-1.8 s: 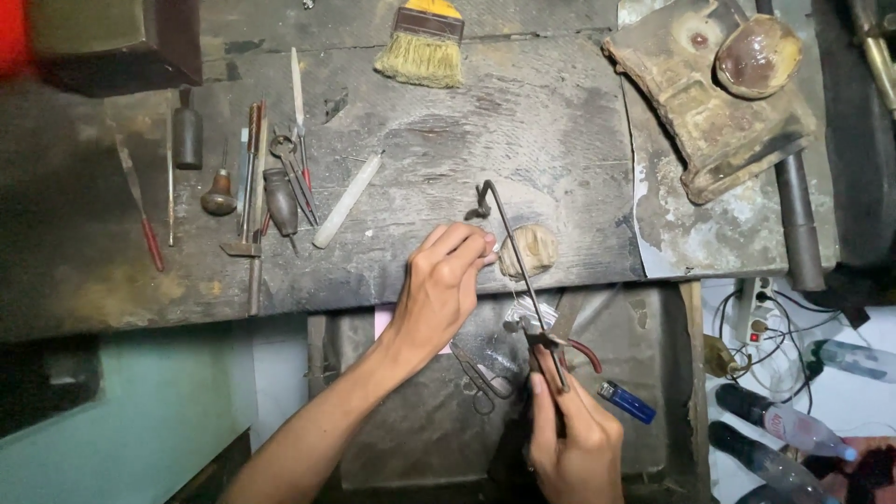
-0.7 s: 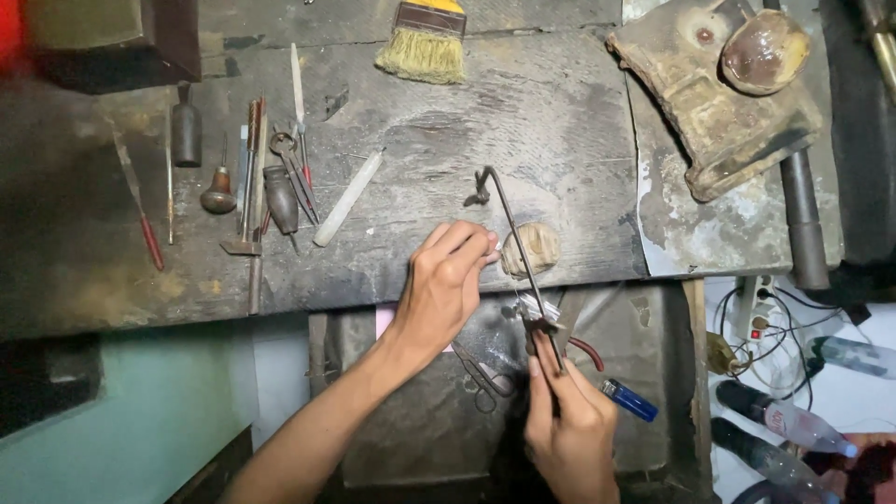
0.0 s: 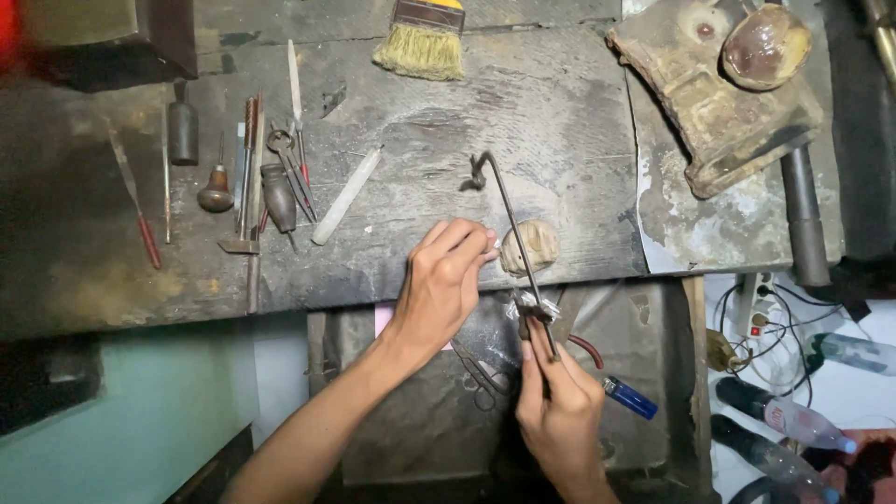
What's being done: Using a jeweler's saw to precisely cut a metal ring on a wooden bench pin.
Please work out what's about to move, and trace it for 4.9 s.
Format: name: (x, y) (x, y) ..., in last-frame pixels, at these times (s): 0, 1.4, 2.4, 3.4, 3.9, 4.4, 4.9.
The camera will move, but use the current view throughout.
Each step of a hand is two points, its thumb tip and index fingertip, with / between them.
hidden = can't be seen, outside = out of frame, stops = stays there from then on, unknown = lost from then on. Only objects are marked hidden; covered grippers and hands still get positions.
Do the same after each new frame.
jeweler's saw: (524, 259) (519, 251) (521, 253) (524, 258) (526, 284) (530, 275) (520, 266)
right hand: (526, 351)/(531, 317) (521, 342)/(525, 313) (523, 346)/(524, 314) (525, 348)/(530, 318) (526, 373)/(529, 343) (529, 360)/(532, 329) (524, 357)/(526, 330)

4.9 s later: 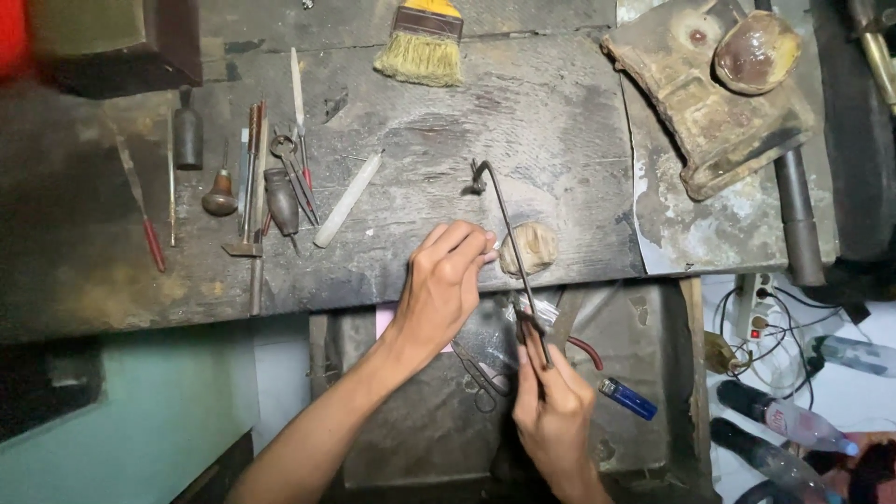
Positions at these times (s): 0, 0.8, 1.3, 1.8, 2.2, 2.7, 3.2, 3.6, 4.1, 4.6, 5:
jeweler's saw: (519, 266) (526, 293) (524, 270) (519, 266) (519, 272) (529, 286) (515, 252) (516, 264) (530, 288) (516, 253) (519, 268)
right hand: (524, 356)/(525, 329) (529, 380)/(528, 352) (526, 357)/(527, 326) (520, 353)/(524, 322) (525, 360)/(522, 333) (532, 375)/(534, 347) (521, 336)/(517, 322) (523, 349)/(521, 318) (533, 376)/(536, 345) (519, 338)/(520, 312) (525, 354)/(524, 327)

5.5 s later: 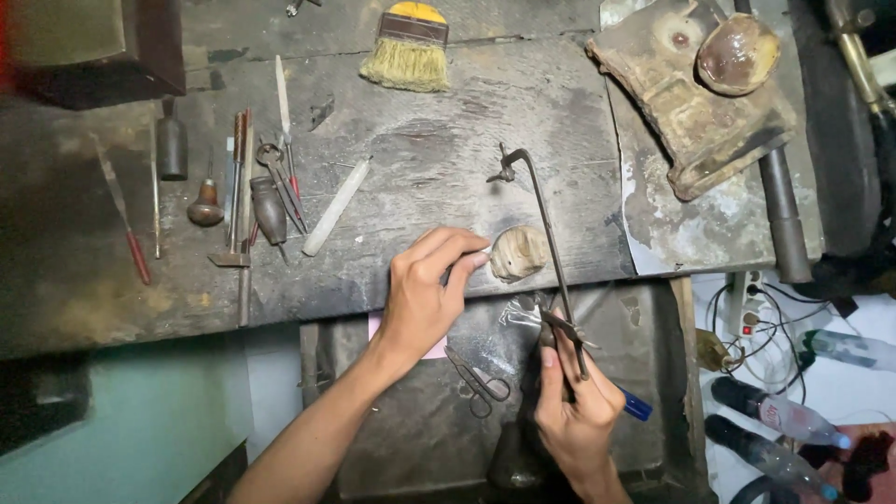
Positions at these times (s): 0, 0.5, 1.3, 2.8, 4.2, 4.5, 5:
jeweler's saw: (556, 262) (546, 267) (523, 268) (518, 258) (524, 268) (532, 284) (531, 284)
left hand: (480, 250)/(486, 248) (488, 262)/(488, 241) (493, 265)/(493, 246) (480, 258)/(490, 254) (486, 258)/(483, 269) (484, 259)/(483, 267) (480, 262)/(482, 272)
right hand: (548, 354)/(558, 325) (542, 354)/(551, 324) (528, 355)/(528, 329) (520, 342)/(521, 314) (530, 354)/(530, 321) (535, 370)/(539, 335) (533, 366)/(535, 334)

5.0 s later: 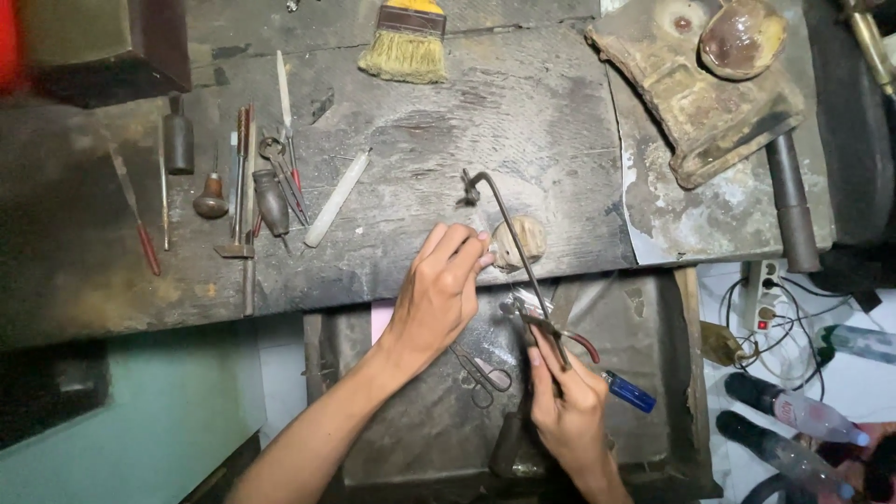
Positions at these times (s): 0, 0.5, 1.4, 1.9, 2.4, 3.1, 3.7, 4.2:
jeweler's saw: (529, 274) (541, 292) (528, 279) (538, 287) (530, 276) (540, 273) (526, 260) (505, 266)
left hand: (478, 252)/(479, 262) (474, 251)/(481, 258) (479, 249)/(478, 270) (478, 250)/(480, 264) (480, 252)/(477, 268) (482, 256)/(482, 262) (477, 249)/(484, 240) (484, 248)/(480, 240)
right hand: (532, 357)/(533, 324) (543, 371)/(545, 340) (528, 357)/(528, 325) (540, 367)/(541, 335) (531, 359)/(532, 329) (540, 359)/(544, 327) (531, 344)/(534, 315) (525, 338)/(522, 320)

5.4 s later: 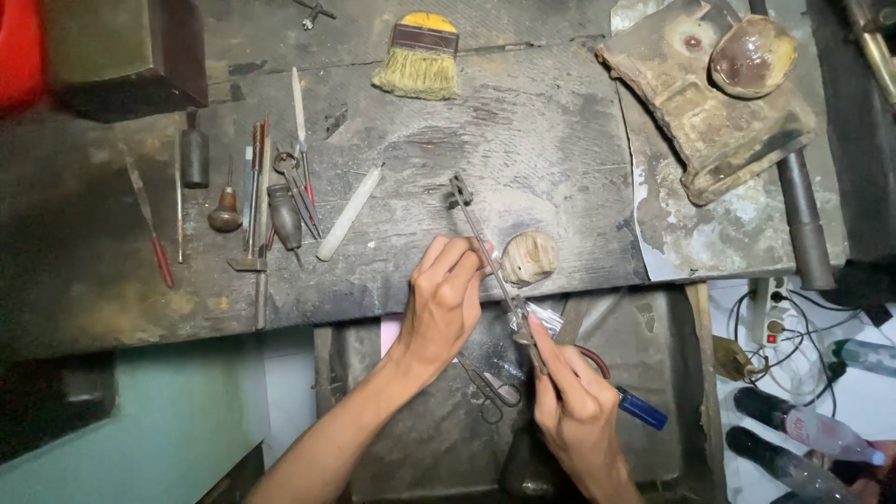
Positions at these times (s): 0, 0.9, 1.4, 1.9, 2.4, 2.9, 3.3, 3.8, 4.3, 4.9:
jeweler's saw: (501, 283) (498, 288) (511, 304) (501, 288) (506, 303) (494, 281) (499, 293) (490, 280) (495, 286) (499, 295)
left hand: (473, 259)/(478, 275) (477, 261)/(483, 266) (481, 257)/(480, 274) (477, 256)/(488, 264) (480, 256)/(488, 260) (479, 258)/(491, 259) (481, 257)/(489, 257) stops
right hand: (548, 356)/(533, 322) (542, 362)/(531, 324) (555, 377)/(543, 346) (545, 359)/(531, 324) (546, 377)/(540, 339) (537, 349)/(527, 313) (545, 366)/(534, 331) (534, 348)/(527, 313) (536, 352)/(530, 318) (537, 360)/(535, 325)

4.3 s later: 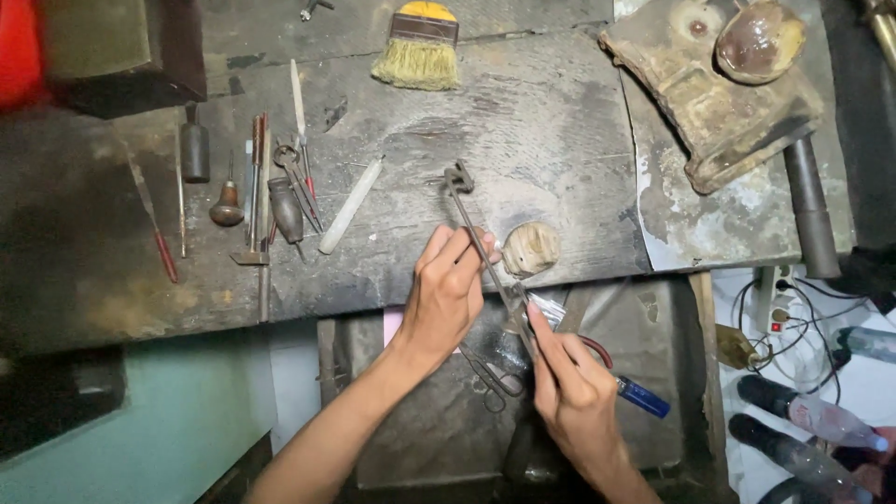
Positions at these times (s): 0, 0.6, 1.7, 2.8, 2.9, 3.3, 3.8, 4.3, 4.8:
jeweler's saw: (496, 277) (500, 286) (506, 296) (501, 282) (509, 296) (513, 299) (502, 281) (507, 290) (508, 299)
left hand: (485, 250)/(493, 245) (479, 249)/(491, 242) (468, 259)/(479, 268) (470, 256)/(487, 259) (476, 252)/(486, 258) (469, 256)/(490, 249) (478, 252)/(488, 256) (469, 255)/(478, 274) (469, 258)/(488, 257)
right hand: (538, 343)/(532, 309) (538, 350)/(536, 316) (548, 367)/(544, 334) (548, 345)/(536, 312) (555, 367)/(546, 330) (563, 371)/(551, 338) (552, 350)/(538, 315) (552, 361)/(545, 329) (553, 366)/(552, 333)

